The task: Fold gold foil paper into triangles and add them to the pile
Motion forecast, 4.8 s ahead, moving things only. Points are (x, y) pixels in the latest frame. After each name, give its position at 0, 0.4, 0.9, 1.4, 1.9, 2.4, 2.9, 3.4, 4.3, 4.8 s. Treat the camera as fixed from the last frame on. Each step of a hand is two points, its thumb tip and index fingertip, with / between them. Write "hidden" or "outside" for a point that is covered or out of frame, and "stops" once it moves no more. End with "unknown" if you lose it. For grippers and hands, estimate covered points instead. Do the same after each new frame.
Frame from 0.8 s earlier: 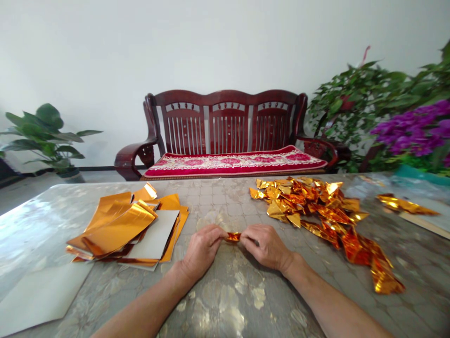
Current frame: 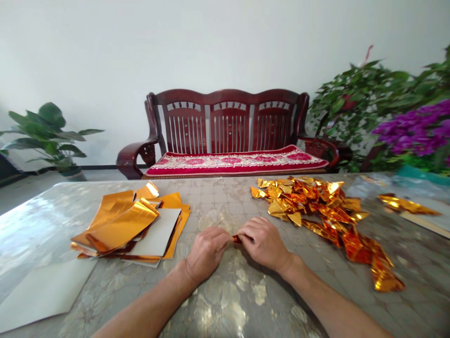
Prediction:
folded gold foil triangle: (236, 239) (235, 233) (234, 235) (233, 236) (234, 235) (252, 206) (315, 199) hidden hidden hidden
gold foil sheet with white back: (124, 227) (124, 227) (124, 227) (124, 227) (124, 227) (124, 227) (124, 227) (124, 227) (135, 223) (152, 225)
left hand: (230, 240)/(236, 245) (221, 234)/(228, 237) (225, 237)/(230, 240) (231, 239)/(233, 243) (230, 238)/(233, 243) (219, 227)/(221, 209) (219, 229)/(227, 218) (216, 226)/(225, 217) (131, 223)/(128, 223) (162, 226)/(163, 228)
right hand: (241, 234)/(240, 238) (243, 235)/(240, 233) (238, 240)/(233, 241) (236, 241)/(231, 243) (237, 240)/(234, 243) (263, 212)/(256, 211) (315, 201)/(314, 192) (266, 218)/(256, 217) (262, 220)/(256, 222) (262, 219)/(254, 219)

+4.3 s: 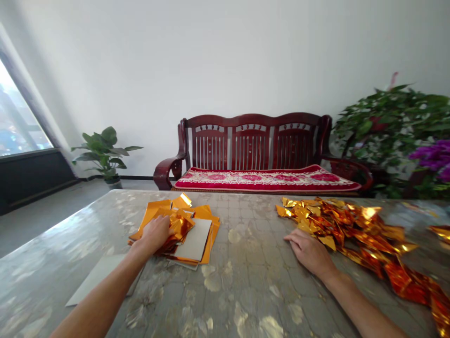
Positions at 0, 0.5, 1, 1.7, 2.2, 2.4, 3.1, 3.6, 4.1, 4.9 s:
gold foil sheet with white back: (176, 228) (194, 230) (251, 258) (256, 237) (266, 243) (272, 247) (261, 241) (260, 236) stops
left hand: (172, 228)/(169, 228) (200, 233)/(201, 236) (254, 253)/(256, 258) (249, 249)/(253, 252) (254, 258)/(265, 260) (255, 263)/(266, 266) (246, 243)/(255, 241) (254, 249)/(255, 251) (251, 245)/(249, 250) (248, 244)/(245, 250)
right hand: (292, 239)/(284, 241) (291, 239)/(282, 238) (269, 255)/(262, 253) (274, 252)/(266, 247) (279, 236)/(274, 227) (279, 234)/(274, 227) (280, 253)/(269, 248) (271, 249)/(269, 252) (271, 244)/(272, 251) (269, 246)/(272, 251)

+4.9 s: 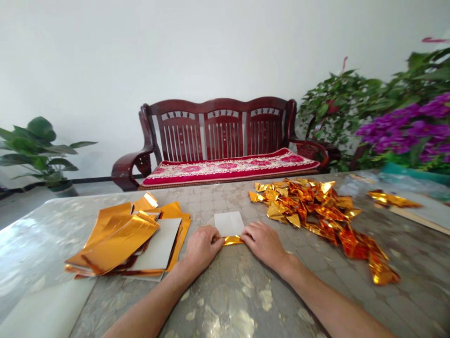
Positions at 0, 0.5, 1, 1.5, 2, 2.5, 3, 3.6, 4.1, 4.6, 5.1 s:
left hand: (220, 238)/(218, 244) (220, 238)/(219, 237) (227, 249)/(228, 250) (219, 253)/(223, 253) (230, 256)/(239, 258) (231, 250)/(235, 237) (228, 242)/(227, 249) (223, 238)/(223, 245) (222, 239)/(223, 245) (222, 239)/(220, 247) (221, 238)/(223, 240)
right hand: (242, 235)/(245, 239) (242, 234)/(245, 238) (237, 248)/(234, 247) (257, 237)/(253, 240) (238, 233)/(242, 239) (244, 235)/(238, 232) (240, 241)/(239, 243) (241, 240)/(242, 243) (241, 239)/(244, 244) (242, 238)/(245, 244) (241, 237)/(241, 240)

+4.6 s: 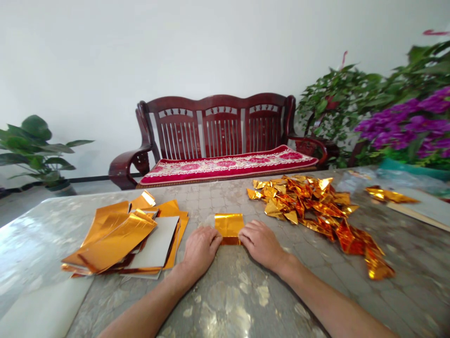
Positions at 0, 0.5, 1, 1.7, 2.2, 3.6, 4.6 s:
left hand: (219, 237)/(218, 244) (218, 236)/(220, 237) (218, 237)/(220, 236) (221, 240)/(225, 242) (219, 243)/(223, 246) (216, 246)/(218, 250) (216, 237)/(219, 226)
right hand: (239, 235)/(243, 241) (238, 234)/(239, 237) (237, 235)/(238, 235) (237, 235)/(234, 235) (238, 239)/(234, 241) (244, 235)/(242, 240) (247, 233)/(243, 238)

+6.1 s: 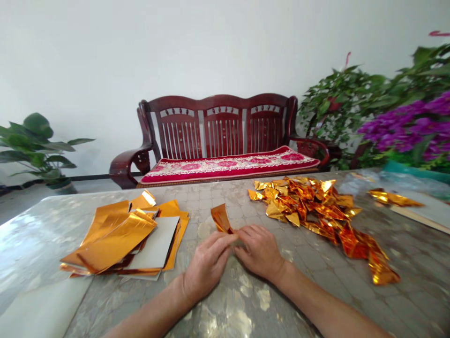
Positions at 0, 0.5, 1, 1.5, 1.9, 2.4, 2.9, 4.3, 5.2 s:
gold foil sheet with white back: (222, 221) (227, 228) (236, 219) (233, 245) (231, 247) (229, 237) (225, 229) stops
left hand: (228, 247)/(238, 237) (223, 249)/(237, 238) (226, 240)/(220, 216) (225, 240)/(225, 232) (215, 235)/(222, 233) (211, 227)/(212, 216) (212, 225)/(203, 209) (225, 249)/(235, 242) (223, 246)/(228, 248)
right hand: (234, 245)/(235, 239) (238, 238)/(236, 244) (237, 232)/(238, 240) (239, 238)/(235, 231) (249, 231)/(239, 223) (250, 231)/(243, 220) (251, 231)/(243, 219) (238, 247)/(228, 245) (243, 245)/(233, 248)

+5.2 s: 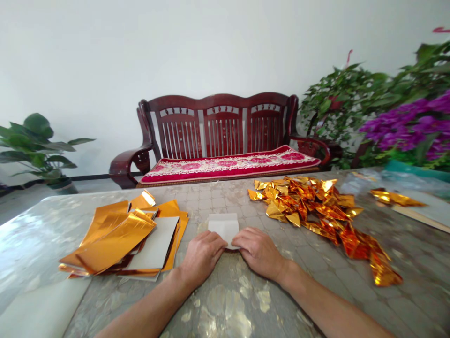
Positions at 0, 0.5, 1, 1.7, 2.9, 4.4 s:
left hand: (223, 246)/(227, 248) (224, 243)/(224, 250) (222, 242)/(221, 249) (221, 241)/(219, 250) (219, 240)/(219, 245) (219, 237)/(212, 243)
right hand: (243, 246)/(233, 248) (237, 244)/(235, 246) (238, 241)/(237, 243) (240, 238)/(240, 244) (240, 238)/(242, 243) (241, 234)/(245, 240)

